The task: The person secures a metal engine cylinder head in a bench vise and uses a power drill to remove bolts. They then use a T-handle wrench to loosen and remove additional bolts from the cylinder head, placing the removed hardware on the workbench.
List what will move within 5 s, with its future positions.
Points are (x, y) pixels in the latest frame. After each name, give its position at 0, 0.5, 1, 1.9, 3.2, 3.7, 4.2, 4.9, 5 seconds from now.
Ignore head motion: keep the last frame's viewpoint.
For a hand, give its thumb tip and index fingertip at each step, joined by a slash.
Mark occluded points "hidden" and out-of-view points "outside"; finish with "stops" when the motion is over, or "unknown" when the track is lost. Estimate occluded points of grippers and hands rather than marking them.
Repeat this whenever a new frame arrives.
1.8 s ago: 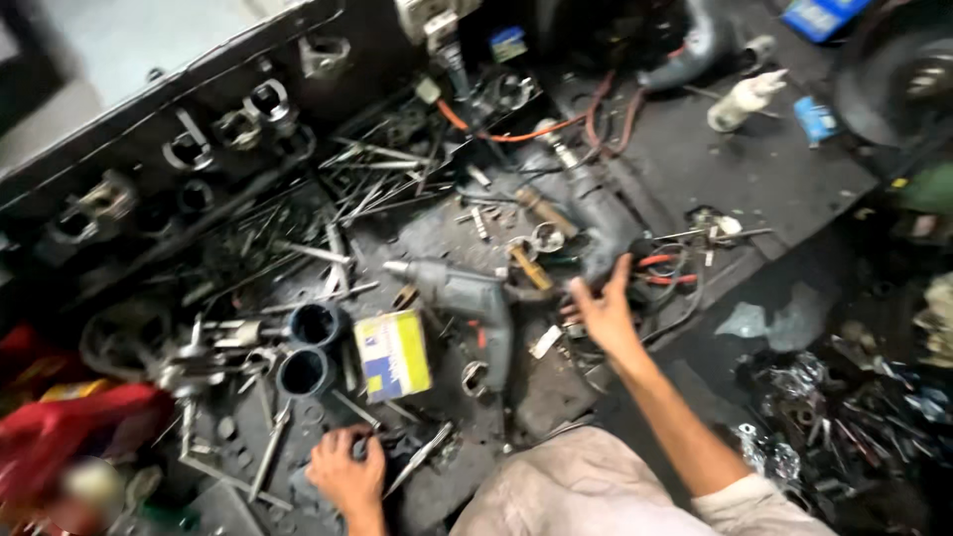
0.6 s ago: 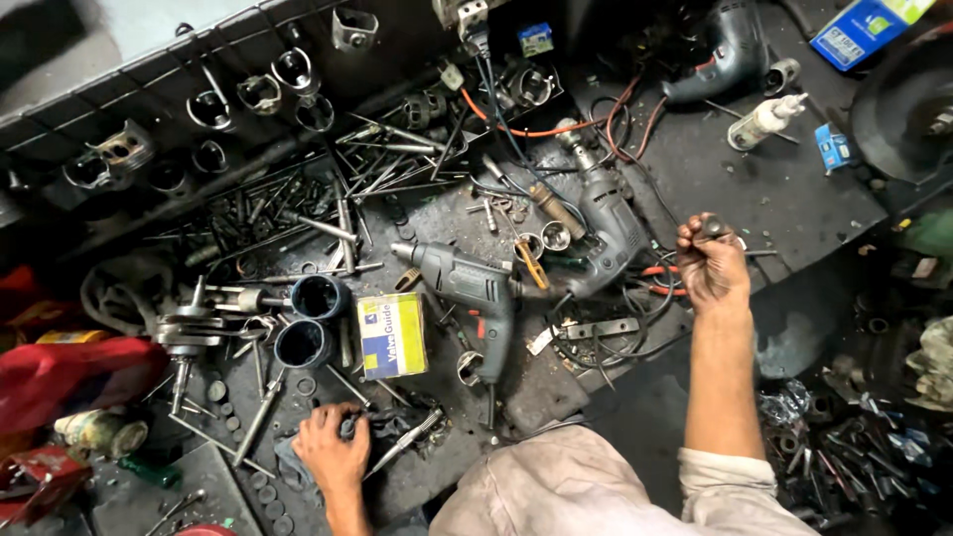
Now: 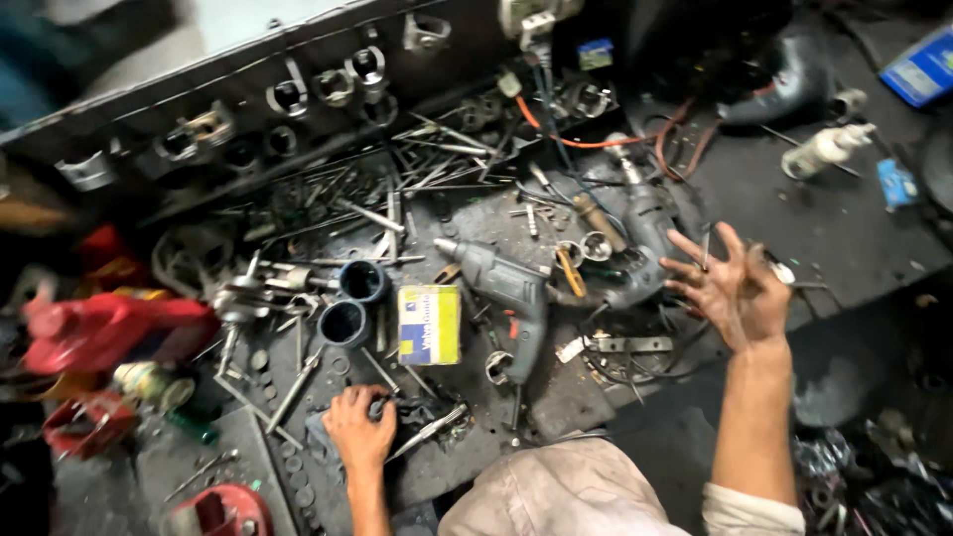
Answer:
dark steel engine valve: (706, 259) (686, 249) (573, 207) hidden hidden hidden hidden hidden hidden
left hand: (391, 403)/(382, 395) (393, 404)/(385, 394) (391, 403)/(383, 393) (388, 395)/(378, 386) outside outside outside outside outside
right hand: (741, 255)/(727, 230) (702, 256)/(683, 221) (590, 230)/(576, 218) (416, 165)/(412, 143) (354, 473)/(318, 443) (251, 452)/(242, 440) (197, 368)/(192, 361) outside outside

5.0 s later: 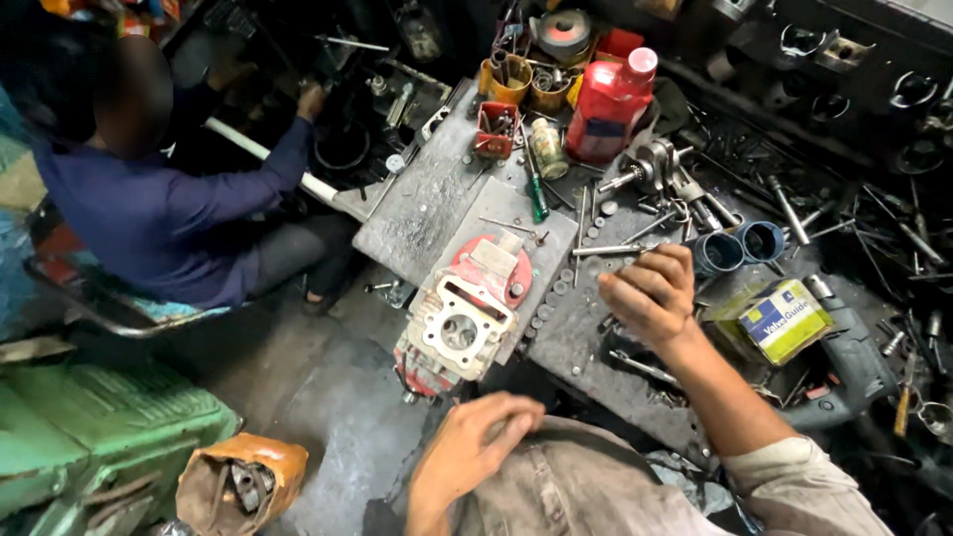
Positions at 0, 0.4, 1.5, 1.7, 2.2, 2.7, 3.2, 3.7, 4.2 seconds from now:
engine valve with round silver head: hidden (547, 387) (500, 457) (511, 439) (527, 448) (500, 439) (479, 418) (512, 406) (519, 410)
steel engine valve: hidden hidden (600, 186) (608, 249) (621, 296) (638, 231) (612, 182) hidden hidden
left hand: (527, 416)/(529, 405) (540, 394)/(535, 383) (493, 459)/(498, 443) (500, 443)/(505, 431) (520, 449)/(523, 437) (498, 441)/(493, 428) (483, 422)/(481, 410) (504, 416)/(505, 400) (508, 421)/(511, 404)
right hand: (600, 274)/(606, 279) (549, 396)/(561, 391) (595, 190)/(599, 181) (606, 255)/(614, 243) (619, 296)/(630, 286) (624, 239)/(626, 222) (609, 193)/(611, 182) (579, 214)/(566, 199) (578, 213)/(572, 204)

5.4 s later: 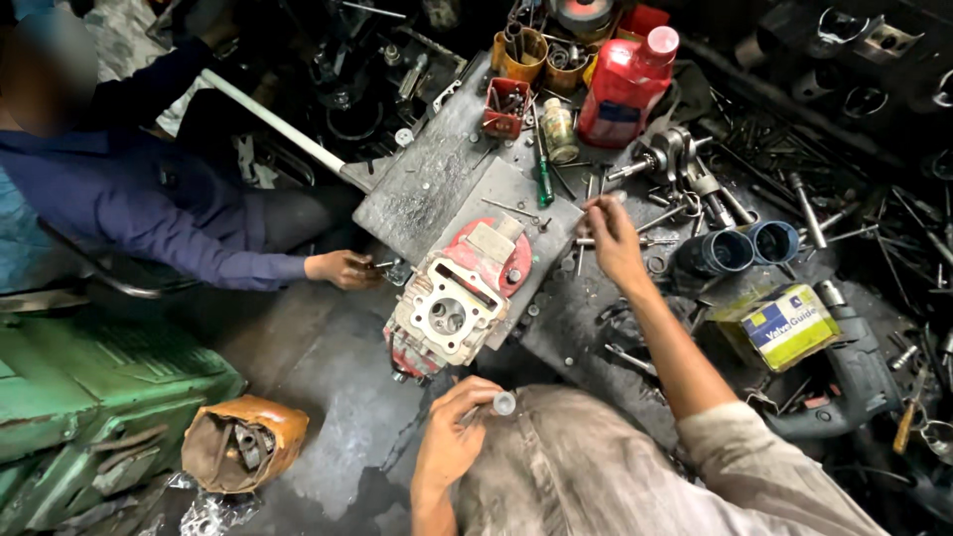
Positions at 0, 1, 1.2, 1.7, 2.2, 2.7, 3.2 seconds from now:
small steel engine valve: (615, 199) (515, 294) (481, 286) (462, 298) stops
left hand: (481, 420)/(497, 397) (466, 399)/(470, 410) (480, 428)/(485, 440) (478, 428)/(488, 435) (440, 381)/(467, 346) (466, 359)/(466, 332) (477, 349)/(481, 333)
right hand: (592, 212)/(587, 213) (488, 317)/(495, 297) (466, 301)/(477, 285) (447, 321)/(446, 309) (473, 340)/(437, 321) (467, 339)/(442, 315) (477, 240)/(469, 221)

